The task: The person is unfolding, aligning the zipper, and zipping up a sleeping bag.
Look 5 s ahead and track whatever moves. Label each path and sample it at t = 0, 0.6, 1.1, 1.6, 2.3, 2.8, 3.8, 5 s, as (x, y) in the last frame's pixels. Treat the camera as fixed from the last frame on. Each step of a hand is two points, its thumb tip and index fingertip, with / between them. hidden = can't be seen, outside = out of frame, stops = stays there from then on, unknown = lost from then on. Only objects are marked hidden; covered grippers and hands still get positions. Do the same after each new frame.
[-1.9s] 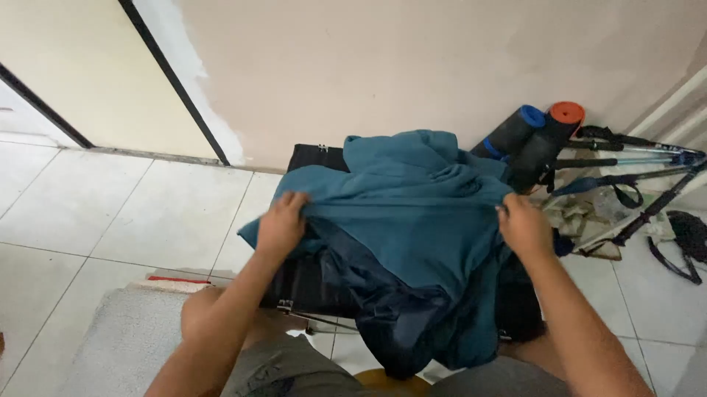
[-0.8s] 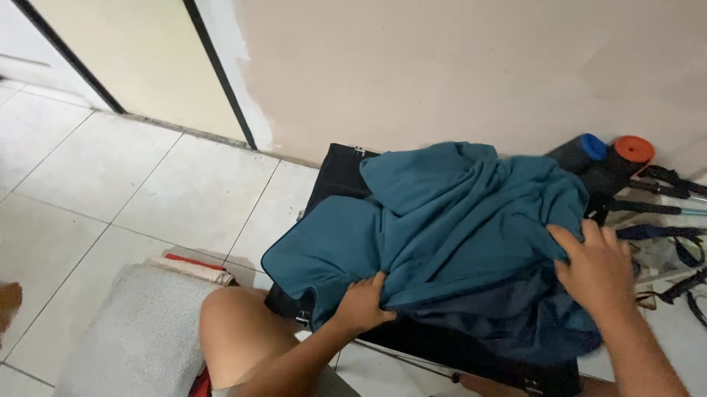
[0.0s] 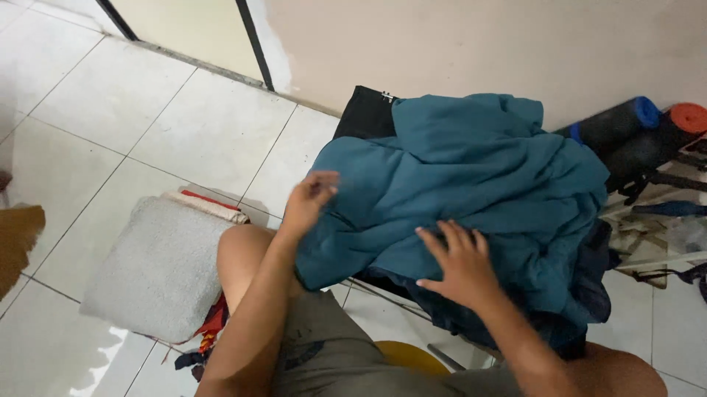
teal and navy sleeping bag: (458, 215) (453, 216) (453, 218) (479, 214) (471, 213) (475, 220) (465, 217) (458, 220)
left hand: (336, 187)/(337, 172) (291, 174)/(277, 153) (360, 221)/(358, 169) (317, 163)/(340, 139) (362, 239)/(381, 194) (379, 218)/(374, 185) (383, 251)/(393, 249) (379, 228)/(383, 217)
right hand: (423, 282)/(420, 230) (528, 210)/(524, 209) (583, 219)/(614, 192) (664, 212)/(673, 198) (497, 255)/(499, 212) (575, 188)/(565, 196) (527, 107)/(543, 43) (405, 250)/(404, 231)

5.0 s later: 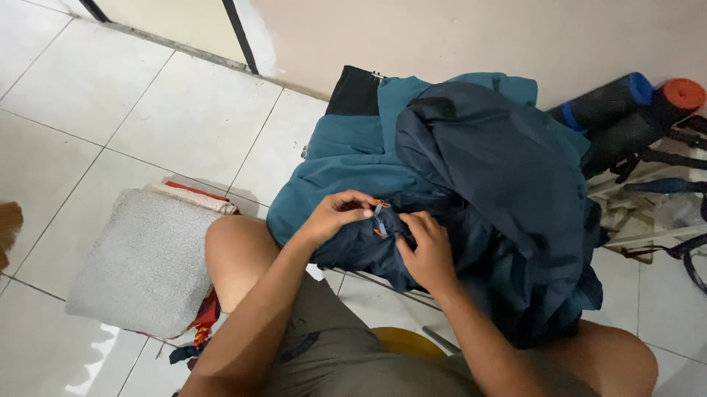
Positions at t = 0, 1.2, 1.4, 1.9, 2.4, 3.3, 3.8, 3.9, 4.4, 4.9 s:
left hand: (373, 215)/(376, 203) (368, 219)/(369, 211) (368, 213)/(366, 203) (358, 203)/(358, 196) (342, 185)/(338, 181) (362, 213)/(324, 192) (353, 170)/(320, 145) (357, 163)/(334, 129) (397, 169)/(409, 137) (351, 175)/(356, 161)
right hand: (400, 237)/(399, 217) (380, 243)/(376, 223) (382, 240)/(382, 230) (383, 254)/(386, 268) (430, 296)/(434, 299) (455, 221)/(480, 183) (484, 236)/(507, 201) (492, 224)/(504, 197) (533, 183)/(578, 144) (506, 198)/(513, 188)

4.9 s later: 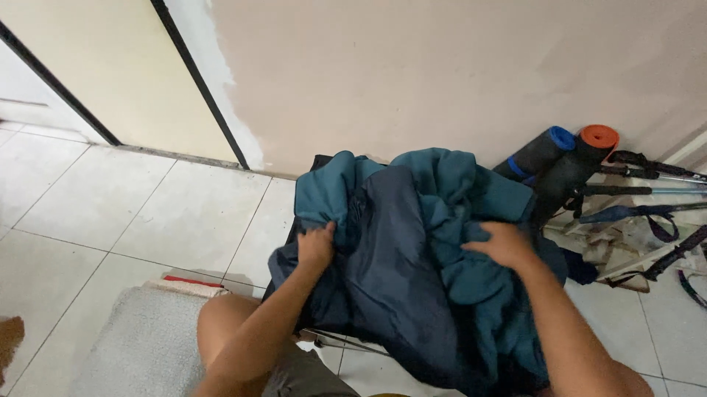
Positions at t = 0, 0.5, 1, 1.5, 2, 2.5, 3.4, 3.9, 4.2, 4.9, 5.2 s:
teal and navy sleeping bag: (422, 265) (426, 272) (428, 270) (426, 269) (437, 263) (474, 274) (429, 272) (422, 277) (416, 276) (419, 281) (419, 284)
left hand: (329, 241)/(333, 229) (309, 229)/(319, 224) (331, 243)/(333, 227) (276, 241)/(281, 218) (358, 303)/(380, 241) (309, 204)/(316, 189) (315, 248)/(312, 222) (323, 256)/(327, 241) (299, 259)/(307, 232) (315, 247)/(309, 200) (315, 259)/(303, 208)
right hand: (460, 243)/(468, 234) (507, 288)/(536, 289) (462, 237)/(466, 241) (528, 300)/(525, 287) (497, 343)/(492, 273) (508, 297)/(517, 267) (431, 300)/(420, 239) (474, 216)/(472, 218) (443, 207)/(448, 187) (435, 197)/(434, 178) (322, 262)/(324, 244)

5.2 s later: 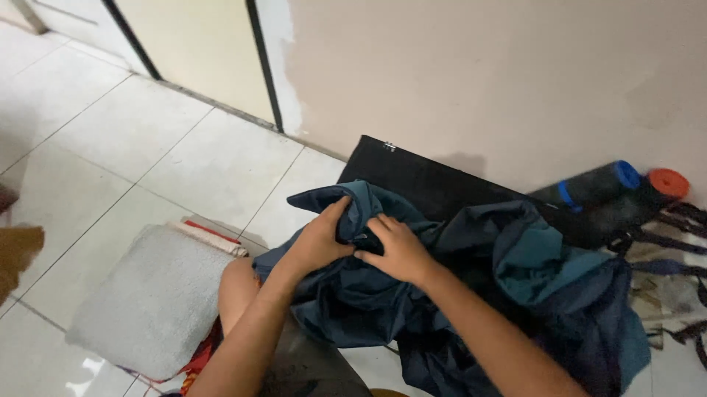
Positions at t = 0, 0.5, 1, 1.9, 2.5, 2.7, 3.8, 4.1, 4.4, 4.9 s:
teal and navy sleeping bag: (458, 298) (454, 294) (441, 290) (439, 299) (447, 299) (446, 299) (452, 281) (464, 289) stops
left hand: (354, 249)/(349, 194) (339, 266)/(322, 244) (320, 228)/(326, 214) (320, 247)/(322, 244) (336, 246)/(340, 234) (332, 248)/(337, 238) (282, 180)/(295, 167) (383, 205)/(400, 186) (346, 158)/(363, 145) (349, 157)/(362, 150)
right hand: (360, 254)/(363, 235) (325, 248)/(329, 246) (370, 186)/(375, 188) (395, 193)/(399, 205) (362, 233)/(371, 206) (376, 218)/(376, 210) (475, 191)/(470, 193) (405, 197)/(403, 205) (411, 181)/(405, 191) (393, 175)/(387, 186)

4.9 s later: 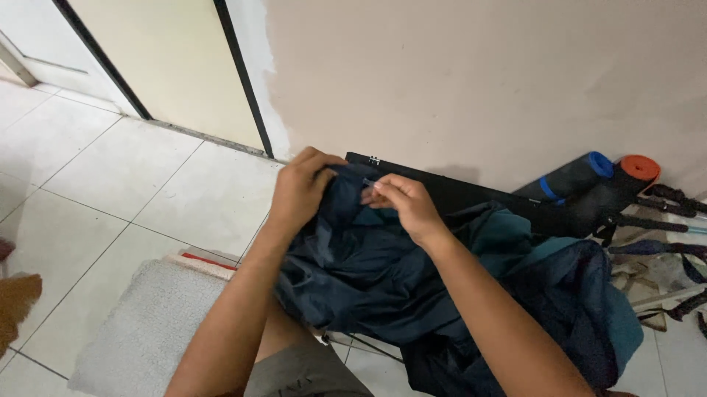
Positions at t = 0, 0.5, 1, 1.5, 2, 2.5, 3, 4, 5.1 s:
teal and navy sleeping bag: (455, 287) (455, 293) (448, 285) (436, 283) (458, 292) (445, 296) (432, 299) (477, 196) (460, 249)
left hand: (334, 171)/(344, 163) (332, 185)/(337, 169) (284, 148)/(287, 133) (230, 129)/(227, 117) (359, 217)/(368, 206) (308, 210)/(318, 197) (381, 291)/(381, 255) (293, 155)/(303, 109) (307, 262)/(311, 242)
right hand: (376, 184)/(372, 194) (362, 171)/(360, 186) (325, 154)/(325, 173) (378, 192)/(378, 200) (384, 205)/(384, 217) (450, 229)/(449, 240) (520, 304)/(535, 241) (596, 292)/(623, 280) (577, 291)/(594, 281)

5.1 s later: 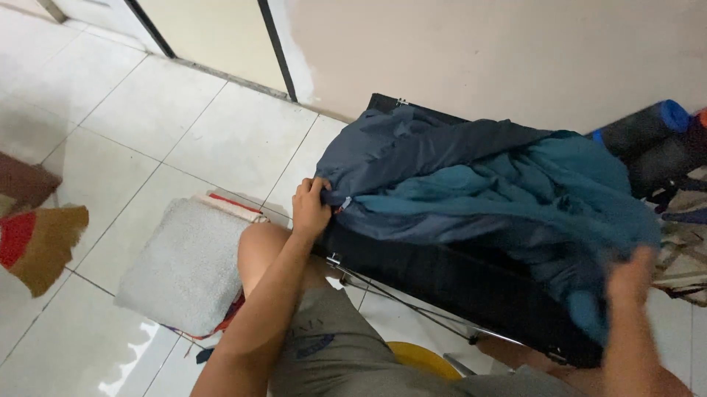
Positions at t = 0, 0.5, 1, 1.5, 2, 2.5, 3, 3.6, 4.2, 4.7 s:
teal and navy sleeping bag: (486, 204) (478, 207) (464, 209) (437, 190) (427, 190) (454, 193) (472, 216) (477, 220) (467, 224) (431, 225)
left hand: (323, 208)/(328, 189) (344, 209)/(342, 194) (340, 206)/(341, 195) (337, 206)/(337, 194) (342, 196)/(342, 185) (281, 186)/(286, 172) (402, 210)/(407, 195) (459, 234)/(479, 204) (409, 168)/(427, 159) (358, 203)/(357, 194)
right hand: (613, 257)/(636, 248) (591, 272)/(593, 275) (509, 204)/(514, 197) (347, 209)/(358, 218) (353, 195)/(366, 204) (445, 181)/(445, 196) (452, 201)/(448, 214) (546, 233)/(536, 243) (602, 275)/(597, 291) (531, 303)/(587, 247)

